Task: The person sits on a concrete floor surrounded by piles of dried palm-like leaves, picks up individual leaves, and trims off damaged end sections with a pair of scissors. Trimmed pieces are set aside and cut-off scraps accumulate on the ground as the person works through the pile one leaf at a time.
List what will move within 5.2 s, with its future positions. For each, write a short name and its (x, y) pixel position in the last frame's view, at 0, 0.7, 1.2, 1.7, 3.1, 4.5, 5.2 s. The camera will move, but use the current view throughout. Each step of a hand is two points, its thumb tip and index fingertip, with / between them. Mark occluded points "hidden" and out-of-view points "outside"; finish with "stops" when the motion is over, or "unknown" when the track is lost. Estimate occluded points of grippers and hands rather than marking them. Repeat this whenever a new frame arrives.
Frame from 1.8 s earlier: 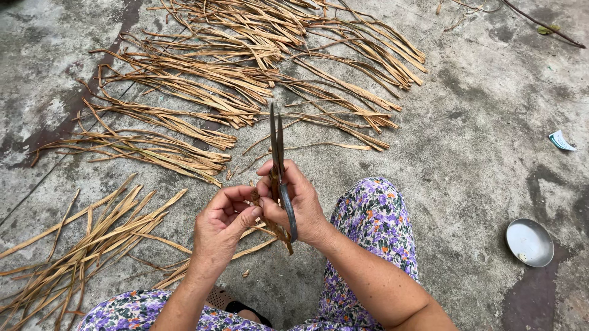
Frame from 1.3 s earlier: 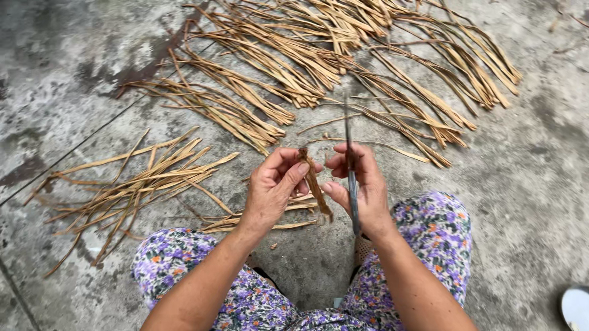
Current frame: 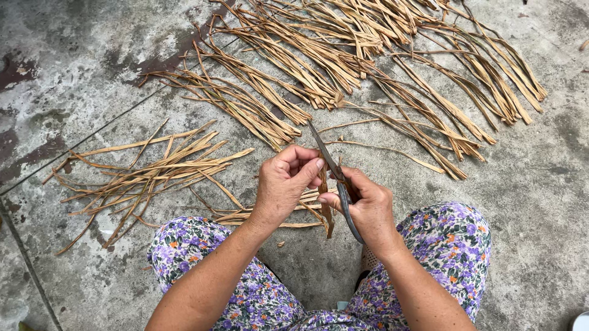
large metal scissors: (337, 177) (419, 155) (310, 224) (312, 265) (321, 180) (370, 147) (390, 157)
long dried leaf: (325, 195) (385, 159) (245, 156) (265, 154) (234, 128) hidden hidden
left hand: (319, 162)/(320, 159) (318, 181)/(344, 202) (201, 92)/(205, 89) (200, 91)/(212, 84) (262, 143)/(267, 120) (277, 189)/(278, 188) (295, 196)/(295, 196)
right hand: (320, 200)/(334, 170) (379, 168)/(387, 146) (305, 247)/(296, 226) (328, 286)/(313, 263) (300, 201)/(306, 187) (348, 165)/(355, 147) (367, 172)/(375, 155)

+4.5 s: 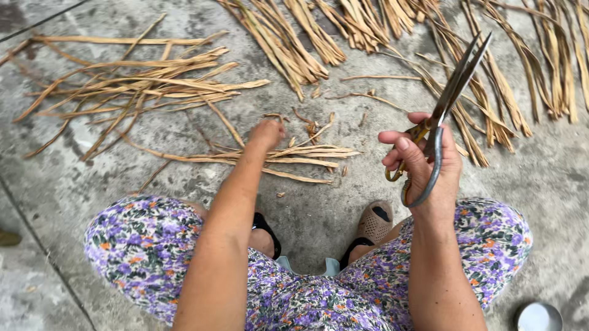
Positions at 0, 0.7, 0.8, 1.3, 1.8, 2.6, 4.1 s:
large metal scissors: (434, 122) (451, 139) (454, 138) (470, 123) (501, 135) (451, 143) (466, 125)
thin bunch of dried leaves: hidden hidden hidden (379, 109) (327, 106) (312, 135) (294, 61)
left hand: (286, 134)/(286, 133) (302, 145)/(302, 145) (305, 138)/(303, 138) (360, 124)/(365, 128) (332, 112)/(331, 120) (309, 142)/(303, 133) (286, 24)/(310, 52)
right hand: (399, 138)/(412, 118) (416, 150)/(430, 132) (420, 149)/(433, 130) (430, 130)/(451, 110) (456, 140)/(477, 121) (422, 151)/(431, 133) (440, 133)/(440, 113)

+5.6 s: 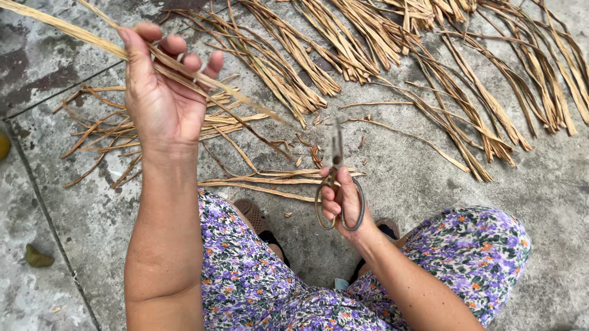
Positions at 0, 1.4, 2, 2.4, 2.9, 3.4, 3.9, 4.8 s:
large metal scissors: (337, 167) (426, 149) (434, 146) (418, 143) (411, 140) (419, 149) (439, 151) (395, 168)
small bunch of dried leaves: (281, 174) (318, 186) (323, 133) (357, 167) (361, 172) (364, 184) (355, 179) (315, 148)
left hand: (119, 38)/(154, 39) (302, 183)/(305, 176) (314, 140)/(312, 140) (341, 172)/(349, 171) (359, 190)/(360, 191) (361, 188)/(372, 195) (357, 178)/(372, 184) (328, 156)/(333, 151)
right hand: (349, 168)/(324, 174) (444, 154)/(408, 148) (431, 148)/(411, 142) (383, 151)/(393, 135) (370, 160)/(383, 135) (378, 167)/(395, 137) (389, 170)/(412, 140) (371, 196)/(380, 156)

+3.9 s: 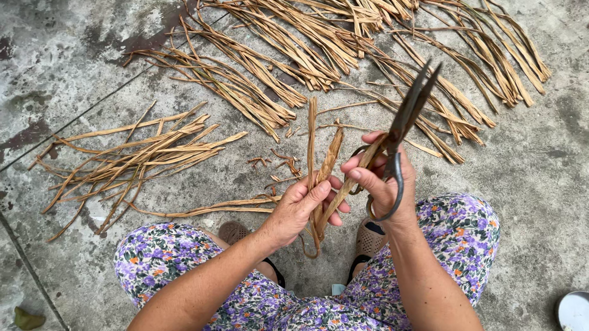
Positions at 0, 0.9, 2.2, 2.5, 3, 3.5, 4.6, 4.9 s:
large metal scissors: (392, 145) (356, 167) (374, 157) (372, 156) (331, 173) (324, 175) (354, 160) (364, 157)
small bunch of dried leaves: (324, 184) (256, 169) (307, 191) (304, 185) (271, 186) (274, 183) (277, 189) (299, 187)
left hand: (323, 183)/(340, 186) (293, 167)/(298, 161) (311, 178)/(326, 175) (316, 186)/(326, 182) (303, 164)/(303, 161) (306, 165)/(303, 164) (304, 171)/(306, 169) (322, 181)/(324, 179)
right hand: (351, 170)/(367, 139) (337, 198)/(342, 158) (342, 175)/(356, 148) (339, 178)/(353, 149) (309, 195)/(327, 155) (303, 197)/(318, 162) (328, 177)/(335, 159) (330, 175)/(343, 151)

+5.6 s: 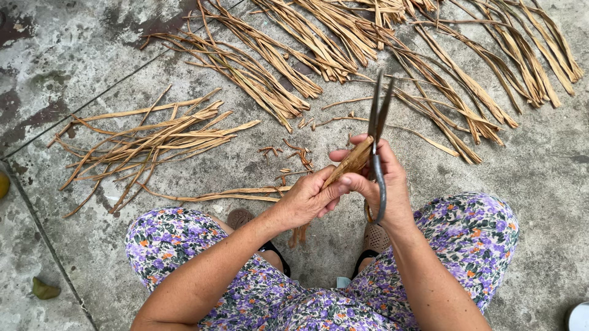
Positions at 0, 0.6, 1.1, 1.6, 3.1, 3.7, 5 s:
large metal scissors: (375, 147) (420, 147) (320, 209) (300, 241) (343, 180) (364, 166) (379, 144)
small bunch of dried leaves: (336, 175) (365, 161) (261, 152) (247, 160) (302, 156) (263, 149) (114, 123)
left hand: (345, 184)/(350, 182) (333, 170)/(356, 191) (239, 100)/(250, 95) (243, 97)/(260, 98) (312, 160)/(309, 152) (279, 142)/(291, 148) (8, 78)/outside
right hand: (343, 176)/(356, 140) (369, 159)/(390, 138) (309, 229)/(304, 207) (306, 266)/(300, 240) (331, 207)/(335, 182) (360, 169)/(346, 164) (383, 148)/(363, 153)

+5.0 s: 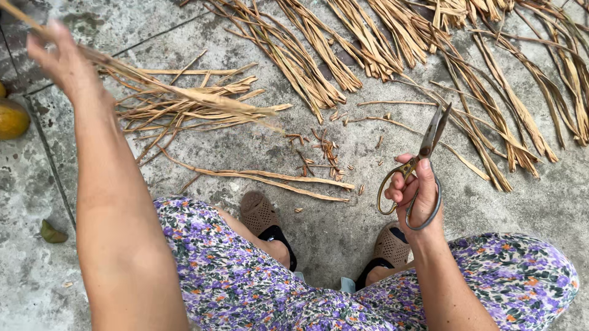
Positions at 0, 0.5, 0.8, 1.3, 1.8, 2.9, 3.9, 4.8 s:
large metal scissors: (422, 156) (422, 153) (424, 159) (460, 154) (489, 163) (472, 188) (477, 183) (395, 178)
long dried leaf: (276, 176) (276, 176) (288, 176) (354, 138) (424, 189) (435, 201) (420, 213) (412, 198)
left hand: (49, 13)/(17, 23) (282, 137)/(278, 131) (323, 182)/(323, 177) (354, 142)/(350, 147) (382, 191)/(379, 186) (400, 193)/(398, 187) (398, 188)/(394, 182) (374, 149)/(376, 143)
right hand: (428, 161)/(402, 161) (428, 161)/(402, 159) (427, 165)/(402, 163) (422, 162)/(435, 146) (432, 173)/(458, 149) (408, 196)/(440, 167) (410, 200)/(443, 166) (362, 206)/(394, 159)

